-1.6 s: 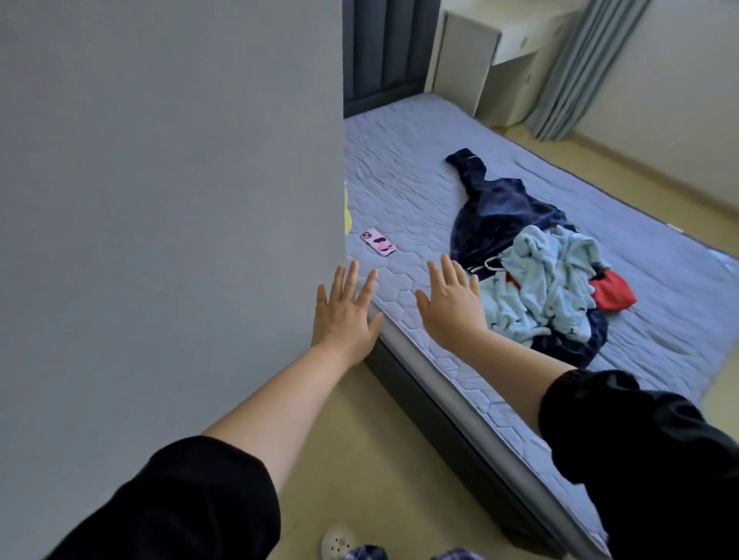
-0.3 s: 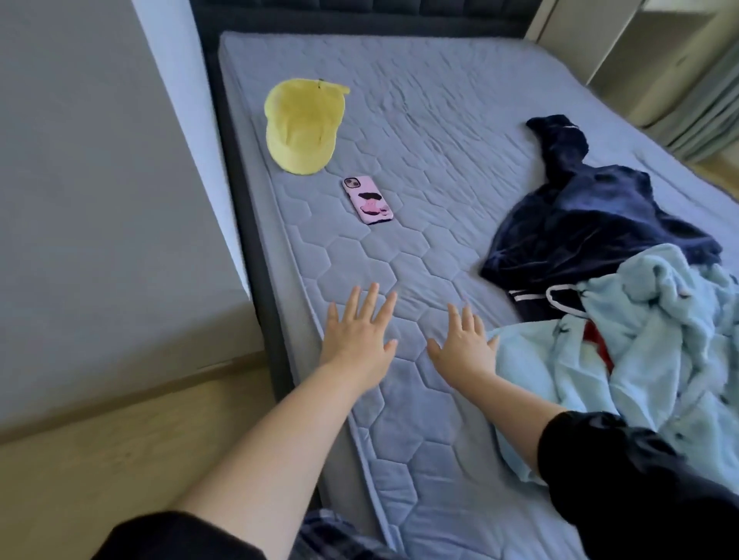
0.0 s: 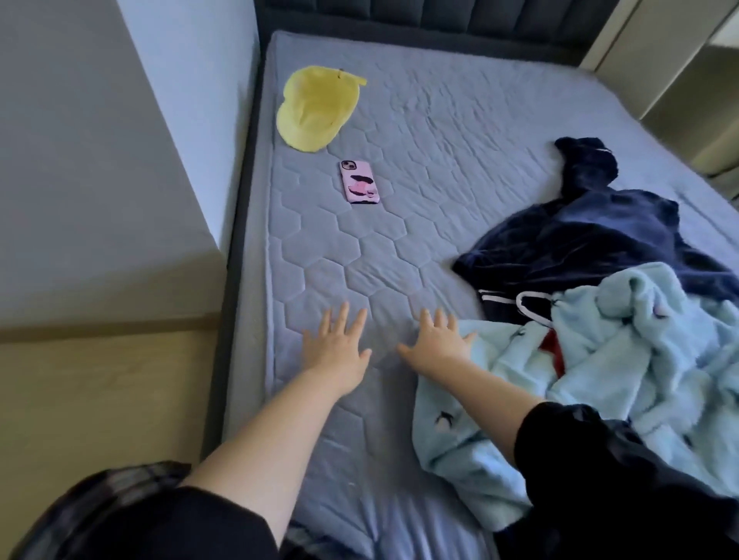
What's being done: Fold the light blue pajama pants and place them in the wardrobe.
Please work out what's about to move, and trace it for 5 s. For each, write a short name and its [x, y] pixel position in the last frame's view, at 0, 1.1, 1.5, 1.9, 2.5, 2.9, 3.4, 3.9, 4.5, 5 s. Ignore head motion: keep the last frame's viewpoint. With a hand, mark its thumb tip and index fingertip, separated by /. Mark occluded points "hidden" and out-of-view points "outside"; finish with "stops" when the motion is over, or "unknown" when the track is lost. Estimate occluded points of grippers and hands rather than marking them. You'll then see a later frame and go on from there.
light blue pajama pants: [485, 404] [472, 353] [414, 239] [343, 269] [367, 283] [377, 293] [389, 291] [389, 291] [372, 295] [357, 275]
light blue pajama top: [652, 352] [652, 352] [652, 352] [545, 272] [625, 283] outside stops
red garment: [553, 349] [553, 349] [553, 349] [553, 349] [553, 349] [526, 394] [614, 371] [572, 382] [565, 309] [565, 309]
left hand: [371, 348]/[364, 307] [439, 312]/[423, 272] [356, 165]/[353, 159] [365, 279]/[359, 222] [436, 325]/[431, 278] [431, 350]/[431, 320] [428, 353]/[448, 320] [421, 337]/[422, 334] [325, 317]/[326, 303] [347, 256]/[342, 254]
right hand: [400, 346]/[429, 309] [437, 237]/[451, 243] [367, 65]/[382, 74] [400, 267]/[415, 229] [637, 227]/[643, 202] [462, 366]/[452, 304] [537, 283]/[504, 262] [519, 302]/[509, 276] [454, 323]/[459, 300] [407, 235]/[416, 224]

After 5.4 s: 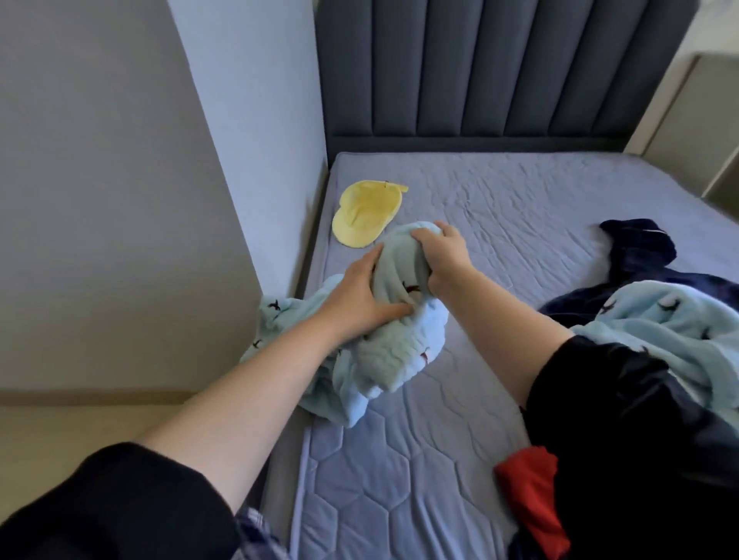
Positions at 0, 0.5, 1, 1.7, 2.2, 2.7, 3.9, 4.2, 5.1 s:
light blue pajama pants: [375, 341] [246, 255] outside outside outside outside outside outside outside
left hand: [408, 301]/[387, 238] [162, 117]/[161, 114] unknown
right hand: [410, 222]/[424, 218] [208, 98]/[198, 138] outside unknown

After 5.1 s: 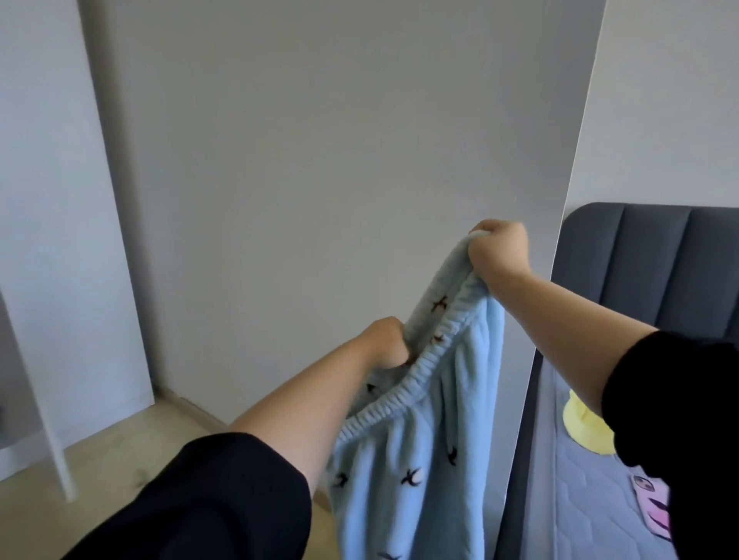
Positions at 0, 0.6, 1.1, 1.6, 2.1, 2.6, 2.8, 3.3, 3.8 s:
light blue pajama pants: [421, 433] [395, 448] [402, 462] [392, 474] [393, 433] [401, 439] [400, 442] [405, 449] [422, 453]
left hand: [400, 349]/[395, 351] [298, 329]/[301, 325] [296, 321]/[303, 316] [305, 369]/[335, 349] [361, 289]/[353, 283] [382, 301]/[411, 292] [379, 304]/[416, 296] [414, 333]/[413, 292] [435, 319]/[430, 312]
right hand: [485, 247]/[464, 245] [518, 279]/[507, 274] [517, 295]/[510, 296] [501, 330]/[495, 327] [445, 272]/[456, 280] [414, 293]/[411, 283] [408, 314]/[411, 278] [431, 316]/[423, 302] [450, 332]/[425, 336]

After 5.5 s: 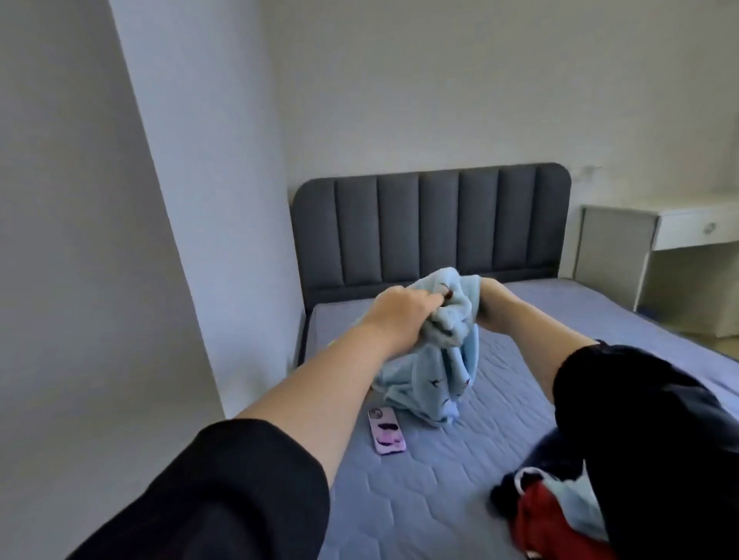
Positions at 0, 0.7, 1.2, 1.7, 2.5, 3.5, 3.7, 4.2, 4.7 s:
light blue pajama pants: [433, 358] outside outside [407, 553] outside outside outside outside outside
left hand: [431, 330]/[444, 305] outside outside outside outside outside outside outside outside
right hand: [459, 304]/[452, 304] outside outside outside outside [491, 505]/[469, 510] [474, 498]/[469, 494] outside [360, 536]/[371, 521]

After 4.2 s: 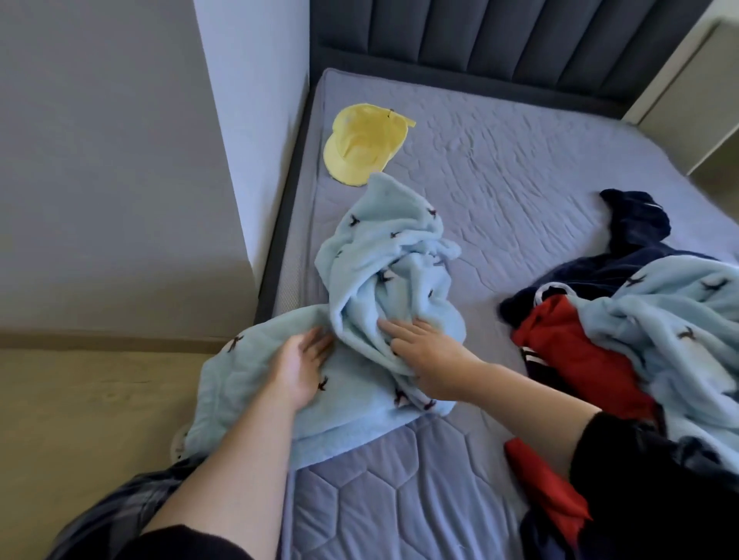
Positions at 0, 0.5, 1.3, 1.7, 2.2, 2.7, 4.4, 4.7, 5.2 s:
light blue pajama pants: [364, 329] [363, 327] [396, 328] [395, 331] [399, 328] [389, 350] [359, 326] [363, 330] [388, 350]
left hand: [313, 334]/[327, 326] [362, 348]/[360, 328] [396, 372]/[364, 328] [388, 406]/[385, 353] [381, 392]/[364, 392] [324, 326]/[333, 327] [288, 344]/[282, 307] [296, 348]/[300, 314] [351, 329]/[360, 283]
right hand: [407, 371]/[403, 361] [369, 286]/[380, 279] [508, 285]/[511, 298] [486, 305]/[479, 309] [475, 331]/[482, 342] [425, 271]/[414, 266] [432, 244]/[433, 232] [476, 279]/[512, 285] [511, 266]/[511, 281]

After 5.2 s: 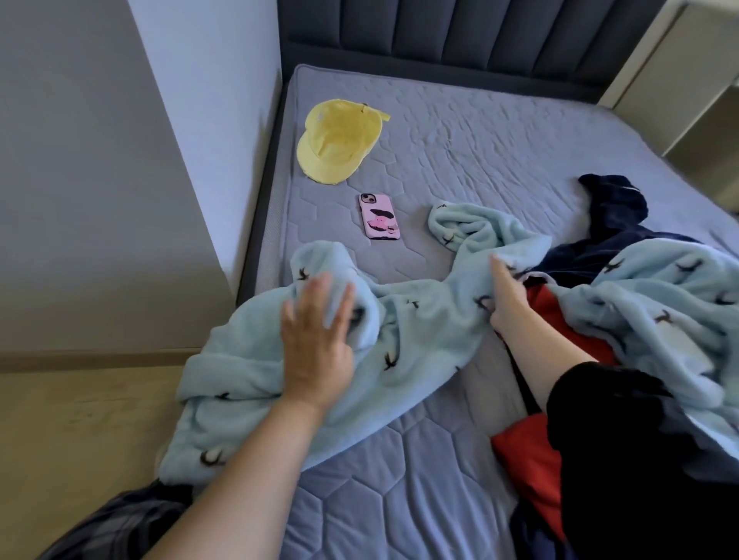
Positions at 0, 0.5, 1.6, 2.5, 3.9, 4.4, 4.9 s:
light blue pajama pants: [369, 352] [357, 346] [372, 331] [371, 328] [377, 350] [382, 346] [397, 336]
red garment: [560, 335] [570, 419] [632, 428] stops
black and white jacket: [525, 387] [539, 384] [624, 380] stops
left hand: [328, 334]/[335, 287] [393, 415]/[406, 377] [447, 372]/[461, 333] [440, 343]/[439, 352] [441, 402]/[444, 407] [434, 390]/[431, 395] [459, 380]/[453, 385]
right hand: [491, 260]/[492, 274] [510, 335]/[516, 294] [564, 323]/[588, 295] [519, 340]/[502, 334] [590, 248]/[594, 246] [629, 271]/[614, 277] [613, 204]/[612, 205]

